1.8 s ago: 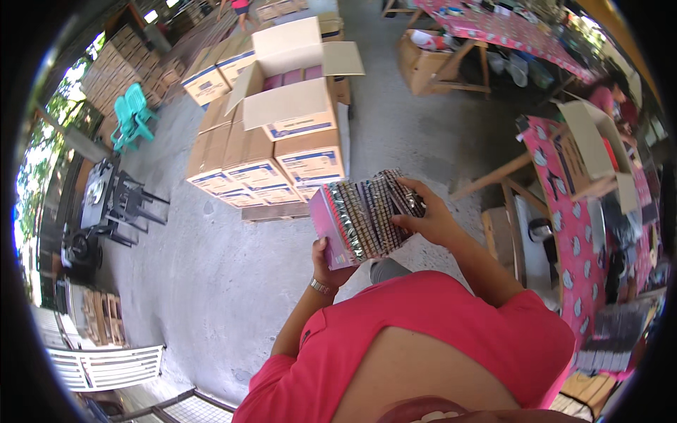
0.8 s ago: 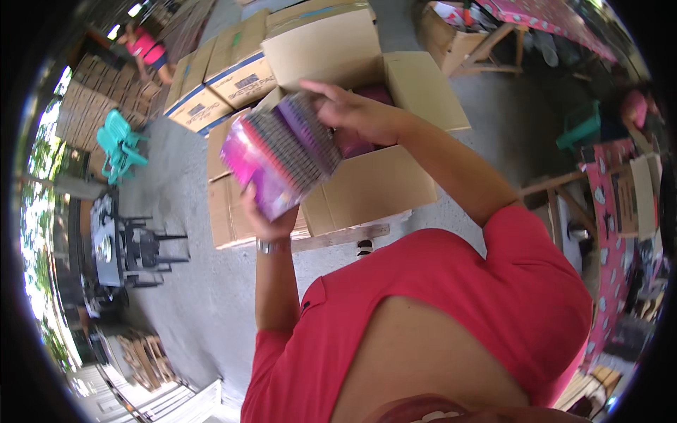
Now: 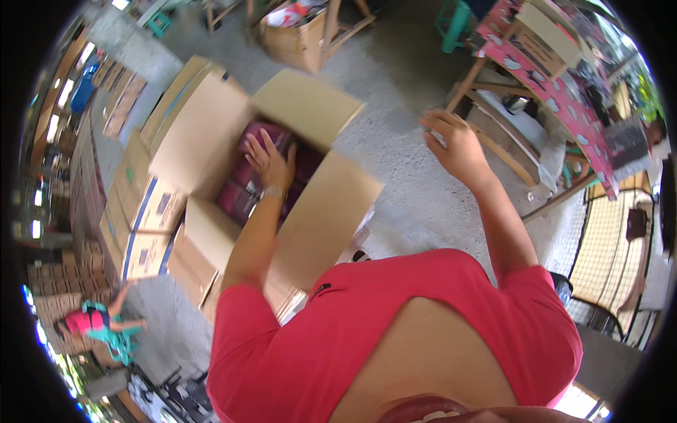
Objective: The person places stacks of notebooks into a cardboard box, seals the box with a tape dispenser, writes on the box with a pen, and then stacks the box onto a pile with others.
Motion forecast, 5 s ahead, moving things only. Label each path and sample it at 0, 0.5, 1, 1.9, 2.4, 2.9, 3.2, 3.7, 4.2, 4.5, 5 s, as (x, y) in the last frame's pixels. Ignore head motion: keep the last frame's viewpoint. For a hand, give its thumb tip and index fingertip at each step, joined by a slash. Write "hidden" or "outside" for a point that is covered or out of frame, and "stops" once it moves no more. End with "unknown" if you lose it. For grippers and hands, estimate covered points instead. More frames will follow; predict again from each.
wrapped pack of purple spiral notebooks: hidden (644, 150) (644, 150) (628, 147) (634, 148) (585, 237) (529, 258) (219, 214) stops
wrapped pack of purple spiral notebooks: hidden hidden (647, 148) (635, 143) (640, 148) (593, 260) (498, 333) (378, 362) (314, 334) (285, 312) (259, 319)
wrapped pack of purple spiral notebooks: hidden hidden hidden (633, 135) (626, 139) (558, 271) (472, 357) (370, 394) (302, 369) (267, 345) (246, 343)
left hand: (292, 145)/(260, 130) (275, 151)/(266, 150) (484, 47)/(480, 45) (636, 129)/(634, 135) (629, 138)/(627, 135) (556, 296)/(550, 260) (478, 376)/(462, 355) (395, 407)/(367, 389) (314, 393)/(289, 362) (273, 373)/(257, 340) (250, 364)/(237, 330)
right hand: (430, 136)/(427, 122) (582, 232)/(584, 225) (622, 170)/(619, 168) (635, 148)/(628, 141) (630, 157)/(628, 145) (581, 240)/(572, 212) (528, 252)/(515, 214) (208, 177)/(213, 154) (254, 178)/(249, 166) (305, 176)/(292, 183) (312, 169)/(312, 165)

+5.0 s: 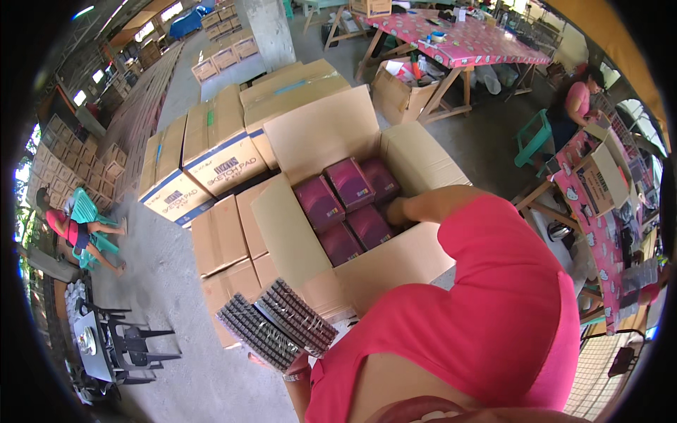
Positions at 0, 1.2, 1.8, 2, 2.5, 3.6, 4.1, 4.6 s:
wrapped pack of purple spiral notebooks: (297, 316) (346, 188) hidden hidden hidden hidden hidden hidden
wrapped pack of purple spiral notebooks: (260, 332) (299, 195) (361, 205) hidden hidden hidden hidden hidden
wrapped pack of purple spiral notebooks: (624, 302) (624, 302) (624, 302) (624, 302) (624, 302) (624, 302) (618, 302) (604, 307)
wrapped pack of purple spiral notebooks: (628, 299) (628, 299) (628, 299) (628, 299) (628, 299) (628, 299) (624, 298) (607, 308)
wrapped pack of purple spiral notebooks: (633, 295) (633, 295) (633, 295) (633, 295) (633, 295) (633, 295) (630, 294) (610, 308)
left hand: (253, 353)/(256, 315) (282, 206)/(294, 185) (377, 221)/(376, 186) (363, 207)/(361, 178) (437, 177)/(425, 163) (631, 291)/(625, 289) (631, 288)/(626, 294) (603, 312)/(602, 305)
right hand: (391, 218)/(390, 215) (349, 179)/(343, 169) (390, 201)/(398, 182) (482, 244)/(490, 228) (561, 402)/(561, 400) (624, 330)/(619, 328) (626, 303)/(620, 296) (605, 316)/(610, 301)

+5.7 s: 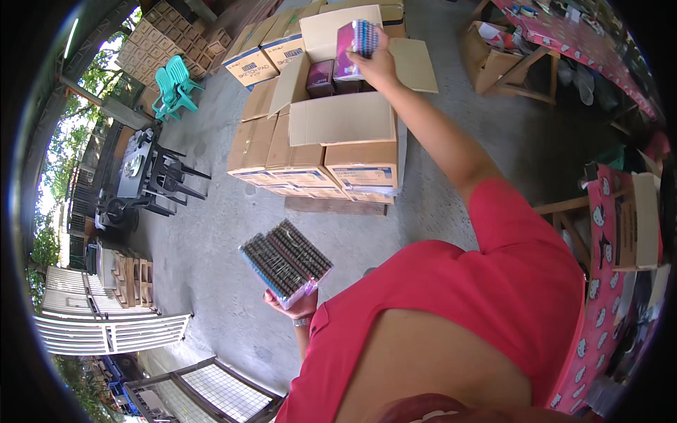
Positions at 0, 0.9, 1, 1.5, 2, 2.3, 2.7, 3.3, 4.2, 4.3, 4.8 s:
wrapped pack of purple spiral notebooks: (299, 252) (356, 69) (355, 91) hidden hidden hidden hidden hidden hidden hidden hidden
wrapped pack of purple spiral notebooks: (274, 270) (267, 64) (282, 56) (362, 78) hidden hidden hidden hidden hidden hidden hidden
wrapped pack of purple spiral notebooks: hidden hidden hidden hidden hidden hidden hidden hidden hidden (589, 399) (477, 377)
wrapped pack of purple spiral notebooks: hidden hidden hidden hidden hidden hidden hidden hidden hidden (590, 401) (450, 386)
wrapped pack of purple spiral notebooks: hidden hidden hidden hidden hidden hidden hidden hidden hidden (591, 405) (429, 400)
left hand: (264, 293)/(275, 263) (255, 76)/(273, 65) (267, 65)/(283, 56) (379, 74)/(382, 53) (387, 71)/(379, 69) (487, 119)/(487, 117) (582, 294)/(591, 280) unknown
right hand: (347, 56)/(380, 31) (350, 71)/(373, 63) (346, 90)/(363, 77) (375, 80)/(385, 71) (495, 286)/(509, 281) (479, 422)/(484, 418) outside unknown

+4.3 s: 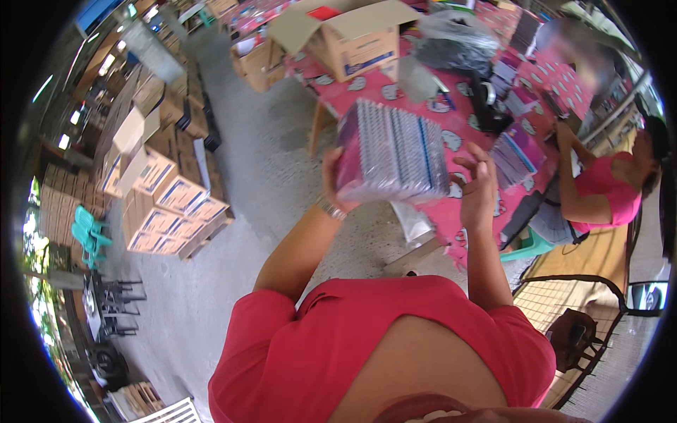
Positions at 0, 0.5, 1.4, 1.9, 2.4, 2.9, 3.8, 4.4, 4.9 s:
wrapped pack of purple spiral notebooks: (425, 161) (254, 250) (121, 156) (115, 159) hidden hidden hidden hidden hidden
wrapped pack of purple spiral notebooks: (395, 154) (232, 267) (143, 227) (125, 154) hidden hidden hidden hidden hidden
wrapped pack of purple spiral notebooks: (363, 149) (207, 280) (131, 238) (111, 186) (120, 152) (141, 149) hidden hidden hidden
left hand: (336, 148)/(369, 135) (207, 284)/(222, 271) (134, 241)/(137, 239) (107, 193)/(115, 182) (122, 151)/(130, 148) (146, 147)/(141, 138) (254, 215)/(270, 211) (414, 213)/(425, 217) (496, 171)/(486, 162)
right hand: (478, 165)/(459, 148) (236, 267)/(249, 240) (113, 155)/(120, 157) (125, 152)/(130, 141) (122, 155)/(124, 141) (144, 157)/(145, 149) (269, 269)/(282, 267) (439, 296)/(440, 289) (541, 165)/(525, 156)

